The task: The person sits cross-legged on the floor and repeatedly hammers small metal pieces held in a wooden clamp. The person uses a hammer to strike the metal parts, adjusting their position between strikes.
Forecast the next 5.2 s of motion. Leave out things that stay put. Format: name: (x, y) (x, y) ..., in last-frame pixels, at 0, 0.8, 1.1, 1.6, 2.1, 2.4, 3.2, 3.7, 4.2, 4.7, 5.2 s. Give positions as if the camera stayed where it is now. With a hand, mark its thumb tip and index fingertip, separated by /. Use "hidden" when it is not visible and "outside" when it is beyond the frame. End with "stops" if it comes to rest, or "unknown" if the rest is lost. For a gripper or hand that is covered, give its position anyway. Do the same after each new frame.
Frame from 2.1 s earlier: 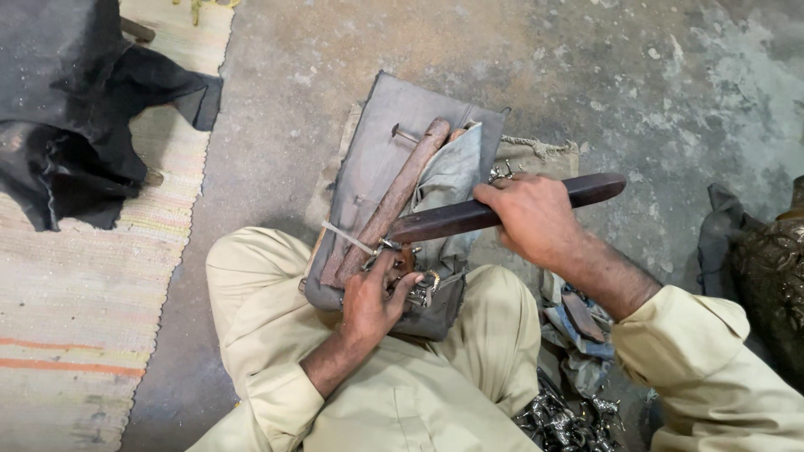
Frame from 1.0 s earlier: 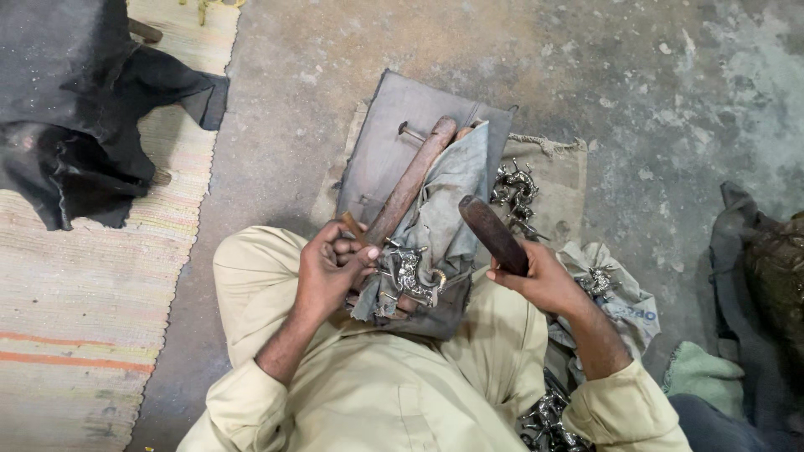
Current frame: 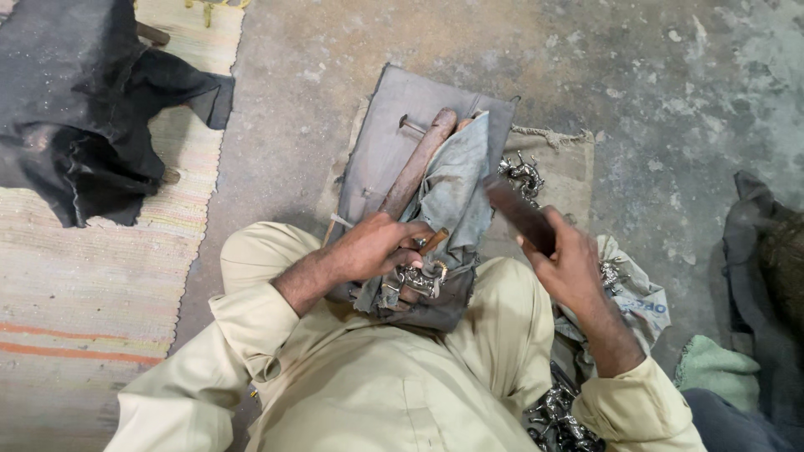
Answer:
dark wooden striking stick: (523, 218) (510, 228) (527, 245) (508, 241) (526, 214) (514, 221) (545, 225) (542, 219) (549, 222) (548, 237) (519, 225)
left hand: (422, 264)/(432, 235) (417, 262)/(424, 232) (419, 263)/(426, 236) (414, 261)/(414, 231) (415, 268)/(422, 240) (410, 266)/(419, 244) (412, 269)/(421, 254) (414, 268)/(421, 250) (423, 270)/(428, 250) (422, 266)/(428, 245) (433, 258)/(443, 230)
right hand: (523, 245)/(539, 231) (508, 250)/(524, 233) (527, 262)/(522, 227) (519, 266)/(521, 231) (530, 234)/(536, 211) (529, 235)/(528, 208) (547, 243)/(524, 211) (542, 235)/(521, 208) (548, 233)/(529, 207) (547, 247)/(532, 222) (522, 248)/(532, 226)

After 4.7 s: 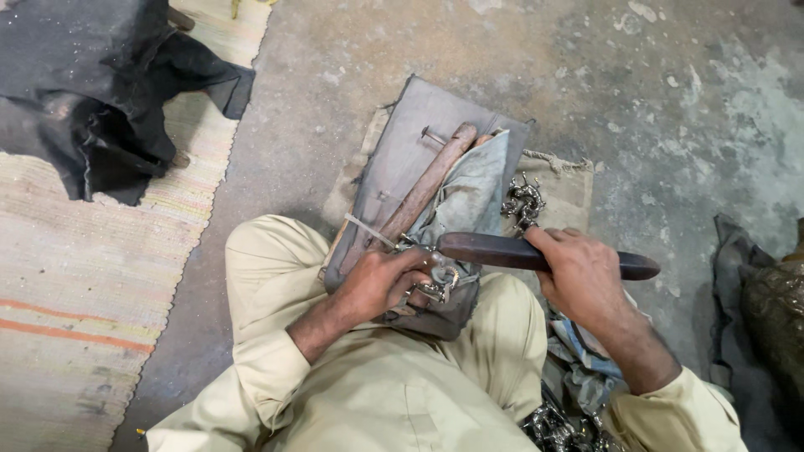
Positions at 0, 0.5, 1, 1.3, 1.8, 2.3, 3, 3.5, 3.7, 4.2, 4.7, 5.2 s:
dark wooden striking stick: (546, 256) (518, 243) (537, 257) (536, 253) (534, 265) (449, 277) (490, 266) (545, 270) (552, 266) (557, 248) (552, 266) (562, 277)
small rusty metal punch: (427, 261) (442, 249) (439, 253) (438, 247) (431, 258) (409, 243) (420, 238) (446, 244) (448, 241) (445, 238) (446, 243) (441, 248)
left hand: (423, 274)/(431, 253) (433, 267)/(445, 240) (429, 270)/(436, 247) (430, 270)/(439, 242) (426, 273)/(431, 249) (424, 253)/(421, 232) (422, 254)/(425, 233) (426, 256)/(445, 238) (433, 255)/(442, 237) (427, 253)/(446, 234) (428, 258)/(444, 237) (424, 258)/(440, 242)
right hand: (544, 266)/(533, 240) (519, 266)/(530, 245) (532, 265)/(531, 240) (535, 261)/(535, 242) (529, 279)/(529, 246) (425, 301)/(434, 274) (469, 283)/(475, 259) (536, 276)/(540, 242) (547, 277)/(547, 238) (555, 270)/(560, 241) (550, 275)/(558, 247) (557, 287)/(550, 256)

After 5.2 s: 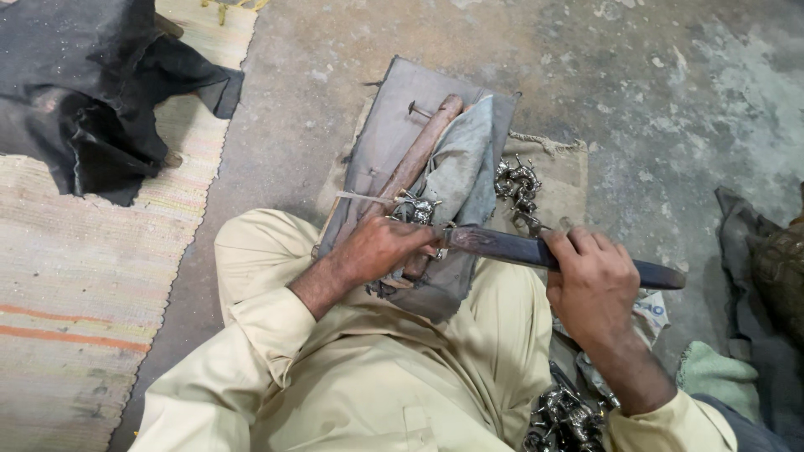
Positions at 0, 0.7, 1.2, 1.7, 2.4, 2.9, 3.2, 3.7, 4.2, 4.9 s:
dark wooden striking stick: (563, 256) (561, 265) (524, 253) (523, 255) (535, 245) (539, 239) (551, 232) (534, 254) (536, 234) (545, 233)
small rusty metal punch: (438, 237) (442, 247) (407, 203) (445, 238) (442, 227) (428, 230) (430, 235) (417, 238) (419, 231) (417, 231)
left hand: (422, 250)/(437, 232) (421, 257)/(441, 239) (410, 220)/(409, 198) (421, 249)/(444, 231) (428, 240)/(442, 218) (412, 238)/(428, 218) (412, 240)/(428, 223) (414, 246)/(415, 223) stops
right hand: (559, 268)/(549, 235) (558, 267)/(563, 241) (528, 281)/(538, 246) (545, 263)/(557, 236) (543, 263)/(549, 231) (540, 247)/(549, 221) (555, 237)/(557, 209) (537, 235)/(538, 214) (531, 235)/(541, 213) (544, 236)/(536, 207)

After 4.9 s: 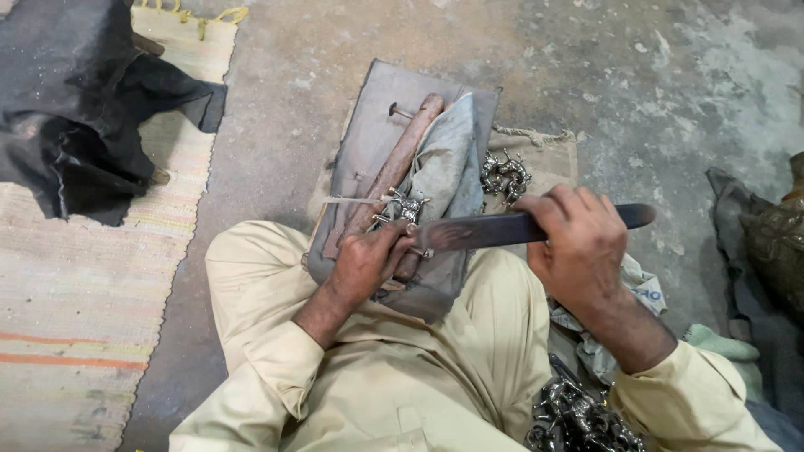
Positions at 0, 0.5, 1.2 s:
dark wooden striking stick: (535, 226) (530, 215) (529, 200)
small rusty metal punch: (410, 232) (392, 221) (396, 228)
right hand: (535, 229)/(524, 201) (525, 227)/(506, 197) (521, 209)/(500, 182)

